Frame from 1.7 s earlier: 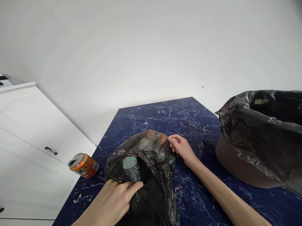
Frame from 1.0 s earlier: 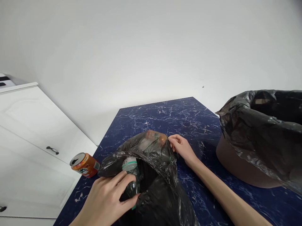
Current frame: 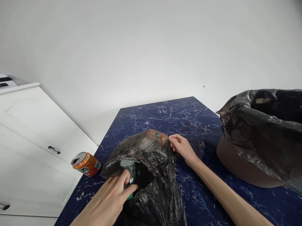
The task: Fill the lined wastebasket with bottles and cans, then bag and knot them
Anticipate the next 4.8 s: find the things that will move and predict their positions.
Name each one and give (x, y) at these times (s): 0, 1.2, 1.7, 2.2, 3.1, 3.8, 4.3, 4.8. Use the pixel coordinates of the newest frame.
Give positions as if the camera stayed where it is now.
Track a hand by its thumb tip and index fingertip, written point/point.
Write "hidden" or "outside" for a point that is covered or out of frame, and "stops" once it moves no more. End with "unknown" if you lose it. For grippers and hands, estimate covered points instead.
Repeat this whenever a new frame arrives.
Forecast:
black plastic bag: (149, 177) (147, 187) (145, 179) (158, 165) (159, 164) (158, 160) (154, 159) (154, 165)
clear bottle with teal cap: (128, 176) hidden hidden hidden (93, 159) stops
clear bottle with teal cap: hidden (161, 140) (161, 140) (161, 140) (161, 140) (161, 140) (161, 140) (159, 150)
right hand: (168, 137)/(169, 141) (159, 153)/(155, 141) (160, 158)/(155, 144) (168, 145)/(167, 134) (177, 133)/(176, 132) (173, 136)/(180, 135) (172, 137)/(173, 141) (177, 131)/(178, 129)

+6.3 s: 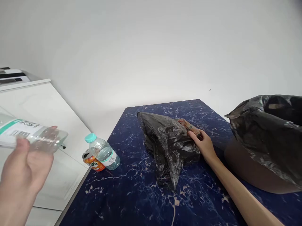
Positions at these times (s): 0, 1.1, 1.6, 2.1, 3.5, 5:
black plastic bag: (168, 146) (169, 149) (168, 150) (168, 150) (162, 161) (155, 171)
clear bottle with teal cap: (26, 133) (103, 131) (105, 135) stops
orange soda can: (189, 128) (189, 128) (189, 128) (189, 128) (179, 136) (170, 152)
left hand: (30, 134)/(50, 127) (109, 141)/(104, 128) (110, 142)/(107, 134) (97, 140)/(88, 124) (142, 146)/(143, 151) unknown
right hand: (189, 132)/(191, 130) (186, 133)/(189, 131) (186, 134)/(189, 131) (186, 134)/(188, 131) (187, 132)/(179, 132) (176, 142)/(170, 150)

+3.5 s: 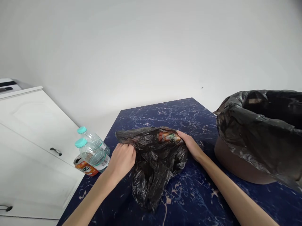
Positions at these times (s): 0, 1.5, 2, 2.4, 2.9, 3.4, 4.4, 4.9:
black plastic bag: (153, 162) (146, 172) (145, 174) (153, 171) (172, 163) (172, 164) stops
orange soda can: (169, 136) (159, 153) (159, 154) (152, 153) (104, 153) (118, 145) (115, 150) (113, 146)
right hand: (177, 131)/(171, 132) (166, 143)/(161, 151) (165, 149)/(167, 147) (177, 131)/(182, 138) (191, 127)/(184, 131) (190, 128)/(184, 129) (188, 129)/(182, 131) (186, 129)/(181, 130)

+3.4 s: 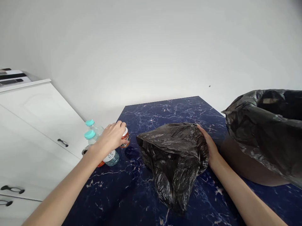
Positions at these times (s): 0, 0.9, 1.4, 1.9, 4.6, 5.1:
black plastic bag: (176, 160) (176, 160) (175, 161) (171, 161) (159, 179) (160, 172)
orange soda can: (124, 138) (120, 143) (118, 139) stops
left hand: (127, 140)/(125, 130) (123, 143)/(123, 133) (143, 150)/(146, 152) (167, 215)/(168, 213) unknown
right hand: (196, 125)/(189, 126) (193, 126)/(187, 128) (191, 126)/(186, 128) (200, 156)/(201, 150) (206, 191)/(204, 178) (211, 192)/(205, 171)

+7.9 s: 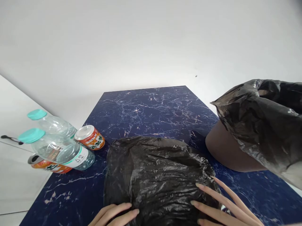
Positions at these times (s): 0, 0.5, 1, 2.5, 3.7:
black plastic bag: hidden (149, 193) (144, 191) (148, 181) (152, 177)

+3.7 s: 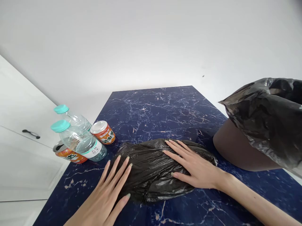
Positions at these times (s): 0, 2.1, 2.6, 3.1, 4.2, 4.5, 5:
black plastic bag: (160, 169) hidden (178, 174) (177, 170) (171, 158) (170, 147) (173, 134)

